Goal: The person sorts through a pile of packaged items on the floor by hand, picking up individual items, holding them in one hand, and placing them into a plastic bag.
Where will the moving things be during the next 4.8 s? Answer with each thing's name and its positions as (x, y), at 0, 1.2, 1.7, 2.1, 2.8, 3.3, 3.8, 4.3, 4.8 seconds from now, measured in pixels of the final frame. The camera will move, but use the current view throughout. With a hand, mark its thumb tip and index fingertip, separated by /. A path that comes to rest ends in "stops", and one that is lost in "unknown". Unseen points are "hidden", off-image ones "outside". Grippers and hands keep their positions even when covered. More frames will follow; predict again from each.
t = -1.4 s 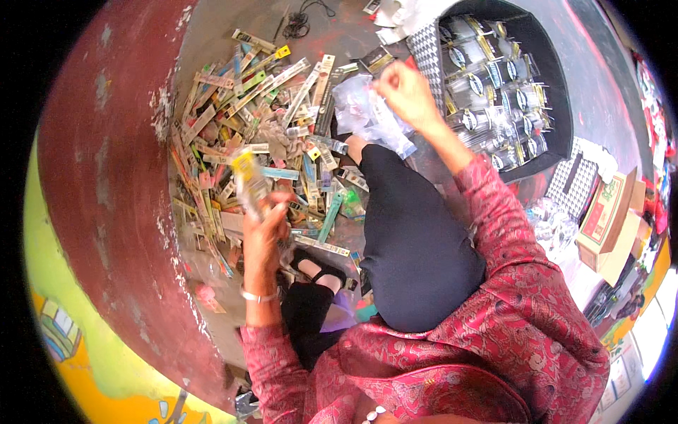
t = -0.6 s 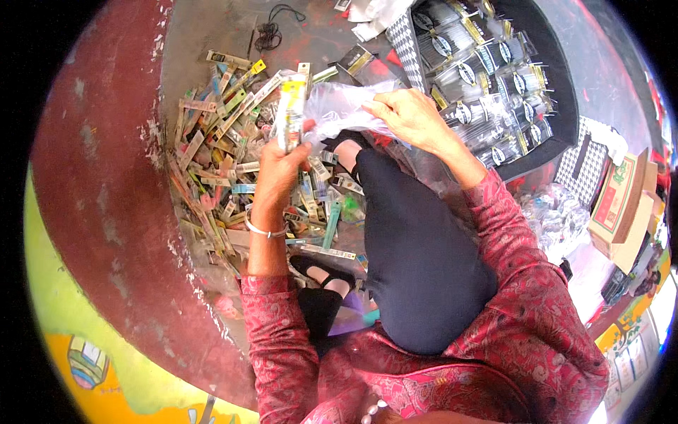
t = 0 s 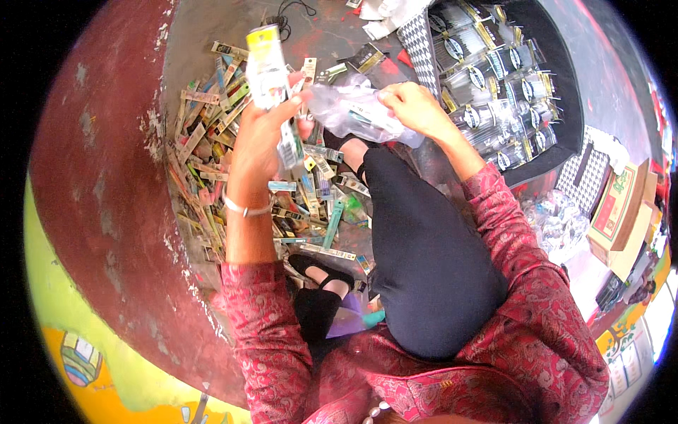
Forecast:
clear plastic bag: (358, 114) (352, 112) (350, 109) (355, 101) (358, 103) (353, 123) (229, 223) stops
bunch of yellow-topped toothbrush packs: (272, 90) (346, 124) (353, 120) (359, 109) hidden hidden hidden hidden hidden
light blue toothbrush pack: (278, 187) (278, 187) (278, 187) (278, 187) (278, 187) (278, 187) (278, 187) (256, 177) (192, 182)
left hand: (310, 103)/(312, 85) (335, 113)/(339, 104) (358, 117)/(325, 115) (360, 126)/(310, 99) (285, 183)/(299, 167) (228, 310)/(232, 292) (194, 339)/(202, 339) (197, 346)/(208, 351) (198, 349)/(208, 355)
right hand: (385, 99)/(384, 100) (388, 110)/(388, 102) (393, 108)/(392, 103) (405, 120)/(409, 125) (400, 118)/(393, 97) (362, 77)/(365, 72) (217, 182)/(222, 159) (273, 172)/(275, 164) (214, 172)/(214, 154)

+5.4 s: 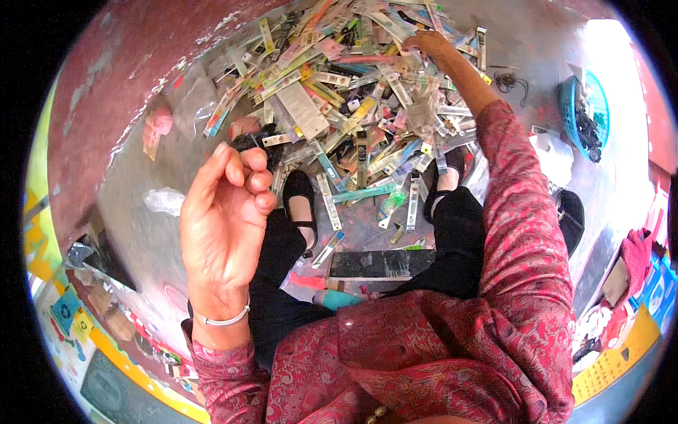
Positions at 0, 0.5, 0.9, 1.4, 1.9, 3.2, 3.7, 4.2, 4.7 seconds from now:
bunch of white toothbrush packs: hidden hidden hidden (423, 84) (337, 149) (326, 165) (328, 167) (326, 167) (342, 160)
light blue toothbrush pack: (388, 42) (398, 48) (349, 79) hidden hidden (454, 81) (454, 89) (487, 84) (326, 111)
left hand: (213, 147)/(227, 178) (251, 134)/(258, 165) (260, 132)/(266, 162) (278, 128)/(295, 127) (315, 129)/(322, 122) (323, 132)/(330, 130) (324, 133)/(332, 131) (324, 135)/(331, 131) (347, 128)/(342, 113)
right hand: (411, 48)/(408, 45) (393, 68)/(404, 74) (369, 101)/(377, 95) (415, 99)/(421, 104) (378, 195)/(375, 189) (463, 94)/(469, 87) (468, 106)/(470, 99) (487, 101)/(488, 97) (332, 155)/(336, 157)

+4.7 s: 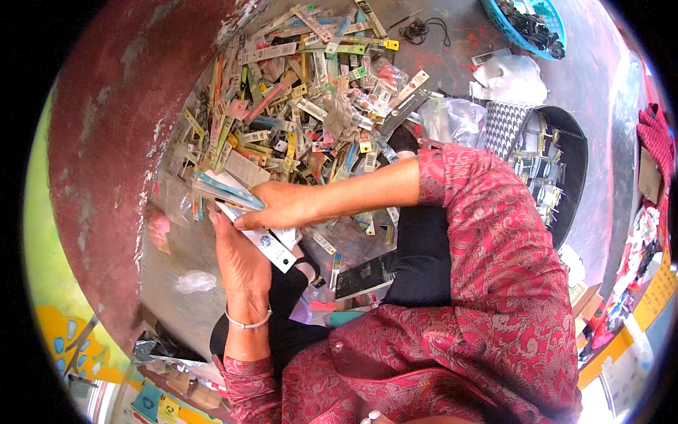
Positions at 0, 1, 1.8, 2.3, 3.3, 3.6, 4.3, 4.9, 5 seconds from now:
bunch of white toothbrush packs: (252, 225) (213, 279) (242, 321) (206, 342) (172, 277) (184, 333) (191, 318) (172, 326) (170, 320)
light blue toothbrush pack: (229, 191) (187, 262) (191, 304) (197, 341) (162, 273) hidden hidden hidden hidden
grey cloth rag: (339, 119) (324, 134) (163, 340) (124, 356) (228, 304) (277, 368) (299, 362) (286, 390) (287, 378)
left hand: (223, 212)/(234, 190) (198, 253)/(196, 227) (269, 340)/(244, 309) (238, 359)/(233, 341) (177, 287)/(180, 259) (180, 382)/(147, 292) (181, 340)/(148, 286) (144, 307)/(125, 267) (144, 305)/(125, 267)
right hand: (243, 226)/(261, 217) (339, 119)/(334, 113) (188, 319)/(163, 312) (181, 330)/(143, 326) (242, 312)/(239, 263) (234, 352)/(225, 314) (217, 334)/(231, 307) (225, 362)/(262, 357) (232, 353)/(265, 343)

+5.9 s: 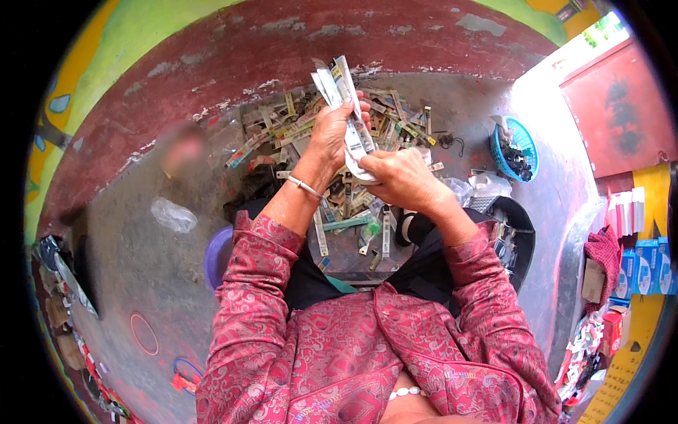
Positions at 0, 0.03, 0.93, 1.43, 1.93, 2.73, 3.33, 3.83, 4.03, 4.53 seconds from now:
bunch of white toothbrush packs: (345, 114) (346, 115) (384, 148) (390, 149) (371, 146) (375, 146) (374, 147) (380, 146) stops
grey cloth rag: (363, 170) (366, 172) (475, 107) (402, 126) (352, 109) (428, 98) (409, 138) (423, 143) (427, 143) (417, 130)
left hand: (350, 99)/(362, 95) (352, 99)/(364, 96) (395, 154)/(402, 149) (400, 163)/(406, 159) (380, 131)/(388, 129) (386, 144)/(392, 138) (385, 134)/(399, 138) (387, 136)/(406, 135) (383, 132)/(410, 136) (402, 157)/(409, 144)
right hand: (370, 178)/(375, 169) (373, 175)/(377, 166) (485, 82)/(480, 87) (418, 99)/(419, 82) (372, 135)/(369, 121) (433, 95)/(438, 92) (396, 114)/(391, 115) (411, 114)/(406, 110) (413, 112)/(408, 108) (405, 112)/(399, 111)

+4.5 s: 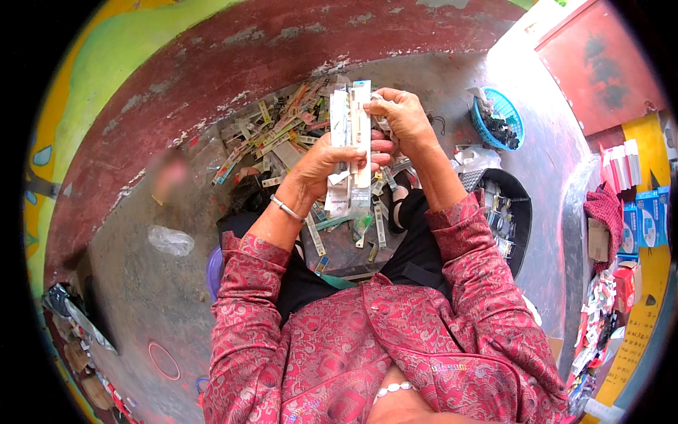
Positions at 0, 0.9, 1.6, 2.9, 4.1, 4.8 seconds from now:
bunch of white toothbrush packs: (350, 146) (347, 145) (326, 119) (290, 121) (275, 111) (289, 113)
grey cloth rag: (383, 119) (383, 84) (358, 95) (355, 92) (379, 134) (358, 174)
left hand: (368, 150)/(377, 134) (363, 146)/(374, 131) (340, 123)/(344, 105) (285, 95)/(292, 92) (263, 87)/(273, 80) (293, 93)/(301, 89)
right hand: (367, 103)/(363, 103) (402, 78)/(403, 76) (370, 90)/(370, 88) (368, 104)/(371, 98) (370, 120)/(371, 123) (345, 133)/(349, 150)

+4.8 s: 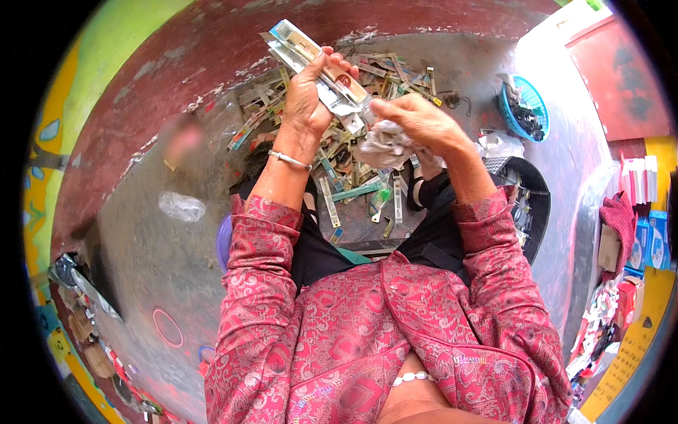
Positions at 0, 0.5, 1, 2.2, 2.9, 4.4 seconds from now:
bunch of white toothbrush packs: (318, 74) (313, 63) (385, 75) (379, 109) (358, 83) (354, 92)
grey cloth rag: (388, 144) (397, 116) (411, 112) (462, 75) (393, 149) (404, 68)
left hand: (323, 53)/(332, 50) (323, 53)/(334, 51) (388, 107)/(381, 84) (392, 110)/(399, 107) (367, 77)/(371, 65) (365, 74)/(368, 73)
right hand: (378, 99)/(379, 118) (394, 93)/(399, 99) (382, 83)/(384, 85) (473, 42)/(471, 53) (373, 112)/(379, 114) (398, 55)/(404, 57)

